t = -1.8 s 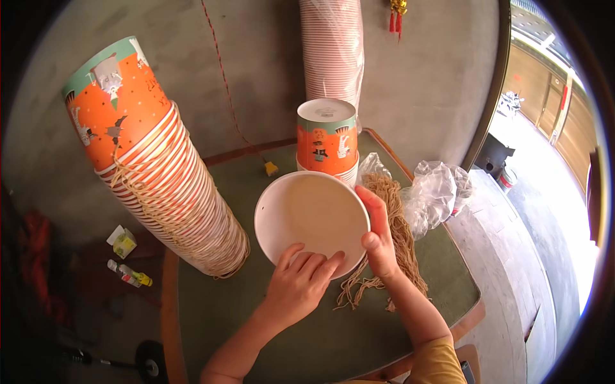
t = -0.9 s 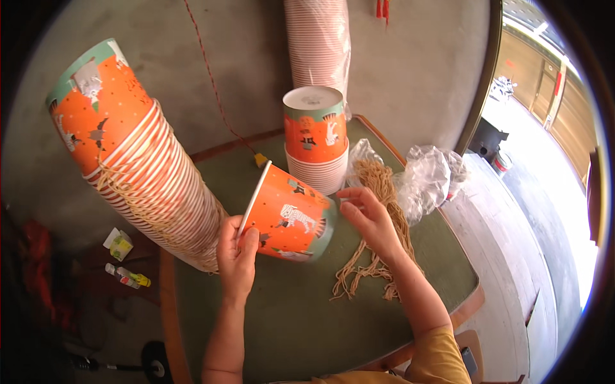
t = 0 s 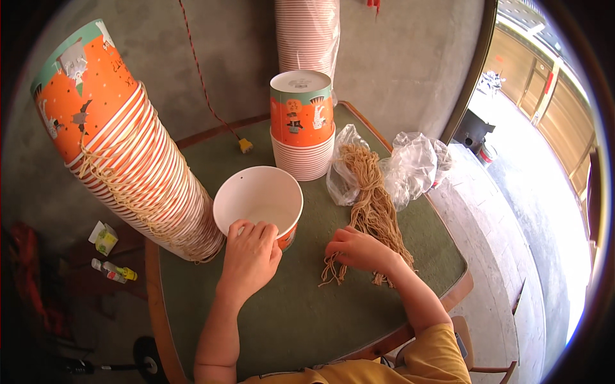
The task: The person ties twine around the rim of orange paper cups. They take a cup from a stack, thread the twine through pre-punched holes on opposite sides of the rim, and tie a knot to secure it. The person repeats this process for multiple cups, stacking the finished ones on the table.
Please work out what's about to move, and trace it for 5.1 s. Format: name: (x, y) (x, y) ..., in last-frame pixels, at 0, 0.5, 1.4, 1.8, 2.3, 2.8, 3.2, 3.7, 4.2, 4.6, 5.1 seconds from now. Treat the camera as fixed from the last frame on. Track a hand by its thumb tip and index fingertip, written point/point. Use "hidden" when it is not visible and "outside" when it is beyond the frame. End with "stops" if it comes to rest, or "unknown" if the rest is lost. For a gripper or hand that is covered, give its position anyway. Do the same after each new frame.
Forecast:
orange paper cup: (259, 207) (257, 206) (258, 206) (258, 206) (258, 206) (259, 207) (265, 219) (265, 220) (258, 227) (267, 238) (265, 225)
piece of tan twine: hidden (317, 274) (305, 240) (294, 247) (292, 246) (290, 242) (290, 245) (292, 245) (293, 248) (309, 250) (301, 246)
left hand: (272, 241)/(271, 238) (278, 240)/(282, 220) (292, 248)/(293, 252) (289, 247)/(288, 246) (284, 245)/(280, 251) (266, 244)/(273, 233) (277, 248)/(284, 231) (285, 250)/(289, 232) (285, 245)/(287, 244) (303, 253)/(297, 248) (295, 240)/(295, 238)
right hand: (335, 258)/(332, 256) (322, 274)/(321, 268) (322, 241)/(322, 236) (298, 252)/(298, 222) (304, 250)/(304, 247) (298, 246)/(300, 241) (300, 247)/(301, 241) (297, 247)/(299, 240) (299, 249)/(300, 244) (315, 238)/(323, 248) (306, 247)/(312, 260)

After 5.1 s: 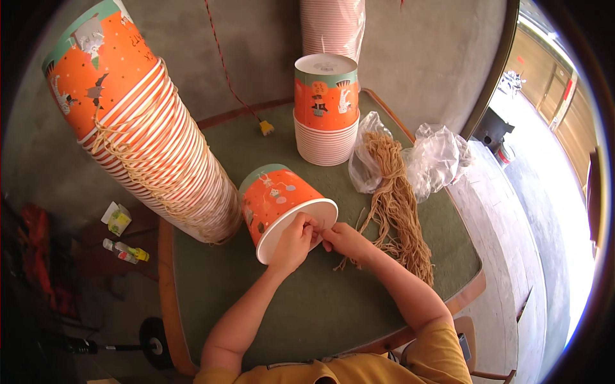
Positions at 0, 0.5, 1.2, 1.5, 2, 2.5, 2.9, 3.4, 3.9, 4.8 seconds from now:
left hand: (313, 227)/(313, 224) (314, 235)/(313, 230) (323, 235)/(320, 232) (326, 236)/(322, 233) (324, 235)/(323, 237) (320, 238)/(322, 237) (319, 242)/(321, 236) (315, 239)/(315, 231) (317, 236)/(313, 231) (315, 234)/(314, 233)
right hand: (323, 234)/(329, 248) (323, 236)/(327, 252) (325, 228)/(329, 228) (326, 226)/(327, 224) (330, 248)/(336, 242) (329, 251)/(328, 244) (332, 248)/(329, 242) (331, 242)/(327, 231) (326, 240)/(326, 232) (328, 244)/(332, 238)

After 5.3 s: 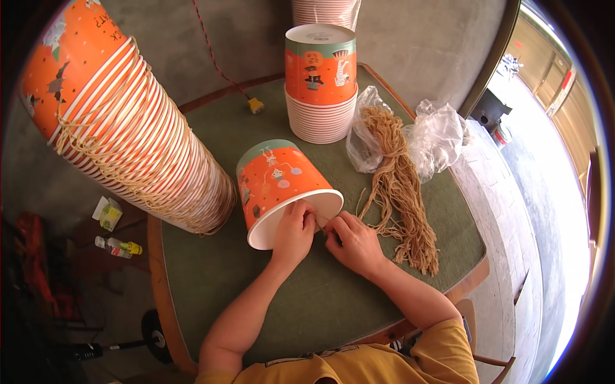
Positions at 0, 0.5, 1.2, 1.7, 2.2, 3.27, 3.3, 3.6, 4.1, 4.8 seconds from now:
orange paper cup: (284, 191) (285, 192) (277, 195) (280, 194) (290, 191) (291, 191) (291, 191) (294, 190) (293, 188) (301, 186)
piece of tan twine: (321, 222) (321, 221) (318, 220) (320, 222) (325, 217) (327, 236) (325, 235) (316, 226) stops
left hand: (312, 214)/(309, 212) (310, 213)/(308, 211) (308, 213)/(309, 213) (311, 215)/(312, 217) (314, 226)/(309, 219) (316, 230)/(311, 227) (317, 230)/(312, 227) (316, 229)/(313, 225) (316, 225)/(313, 220) (309, 235)/(313, 226)

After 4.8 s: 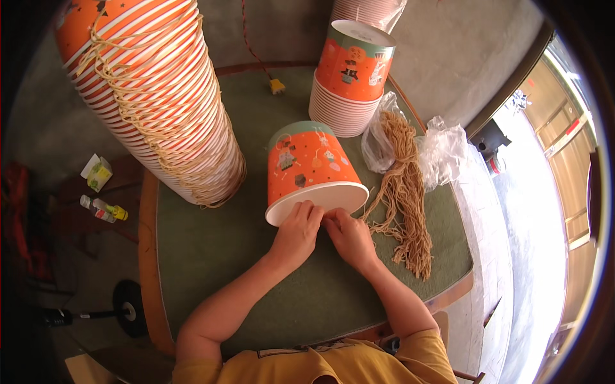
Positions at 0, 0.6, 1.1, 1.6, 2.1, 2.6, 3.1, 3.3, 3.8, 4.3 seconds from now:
orange paper cup: (313, 173) (304, 173) (308, 172) (309, 171) (308, 172) (296, 172) (294, 173) (294, 173) (291, 173) (290, 176)
piece of tan twine: (325, 216) (319, 216) (318, 217) (317, 217) (317, 218) (318, 220) (315, 220) stops
left hand: (314, 223)/(320, 215) (313, 218)/(314, 212) (311, 225)/(312, 214) (313, 224)/(313, 216) (311, 225)/(311, 214) (308, 219)/(307, 213) (306, 215)/(304, 211) (306, 215)/(304, 212) (302, 215)/(301, 213) (309, 232)/(309, 221)
right hand: (327, 221)/(329, 218) (327, 221)/(328, 216) (324, 219)/(325, 218) (324, 220)/(324, 220) (323, 221)/(324, 219) (329, 235)/(331, 227) (325, 239)/(320, 228) (325, 238)/(320, 228) (322, 237)/(324, 231) (323, 237)/(323, 233)

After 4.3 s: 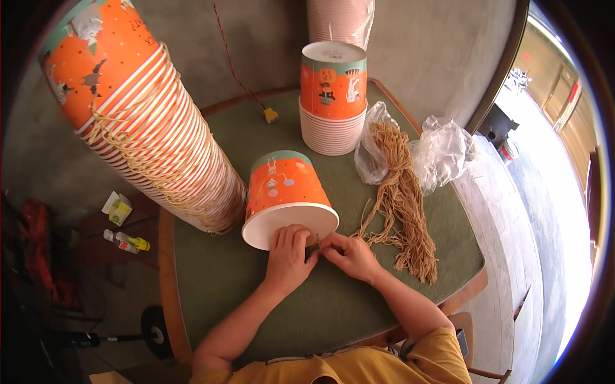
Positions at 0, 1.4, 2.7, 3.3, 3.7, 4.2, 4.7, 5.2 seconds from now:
orange paper cup: (288, 199) (323, 194) (319, 190) (296, 204) stops
piece of tan twine: (318, 241) (324, 234) (325, 240) (317, 193) (326, 197) (334, 181) (330, 184) (329, 185)
left hand: (312, 248)/(309, 238) (319, 237)/(317, 231) (305, 229)/(316, 227) (262, 169)/(268, 174) (283, 203)/(287, 193) (332, 230)/(332, 230) (328, 223)/(328, 213) (328, 218)/(324, 208)
right hand: (325, 252)/(325, 248) (343, 246)/(335, 238) (335, 255)/(337, 250) (381, 199)/(370, 211) (365, 200)/(353, 211) (381, 184)/(370, 192) (336, 230)/(328, 209) (343, 229)/(344, 225)

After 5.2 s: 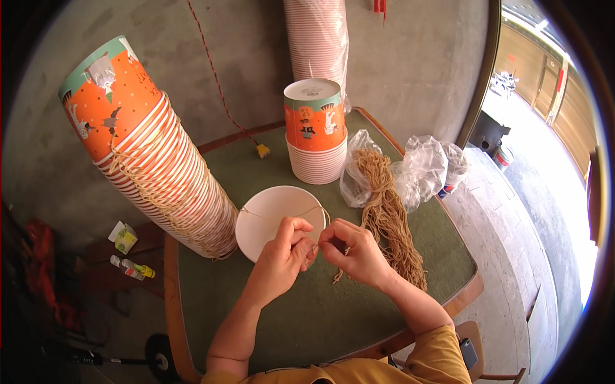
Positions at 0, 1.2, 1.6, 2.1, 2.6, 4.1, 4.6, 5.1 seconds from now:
orange paper cup: (281, 226) (261, 225) (261, 224) (259, 227) (261, 232) (278, 244) (285, 239) (295, 235)
piece of tan twine: (309, 209) (284, 198) (284, 199) (287, 203) (300, 210) (298, 270) (298, 272) (297, 266)
left hand: (310, 238)/(307, 230) (277, 240)/(281, 223) (278, 240)/(283, 224) (289, 238)/(291, 235) (299, 238)/(293, 239) (314, 267)/(315, 257) (315, 263)/(313, 260) (319, 269)/(321, 259)
right hand: (325, 248)/(325, 244) (296, 234)/(299, 229) (296, 234)/(299, 229) (301, 240)/(306, 234) (308, 242)/(311, 238) (321, 257)/(324, 273) (332, 274)/(339, 273) (307, 261)/(308, 257)

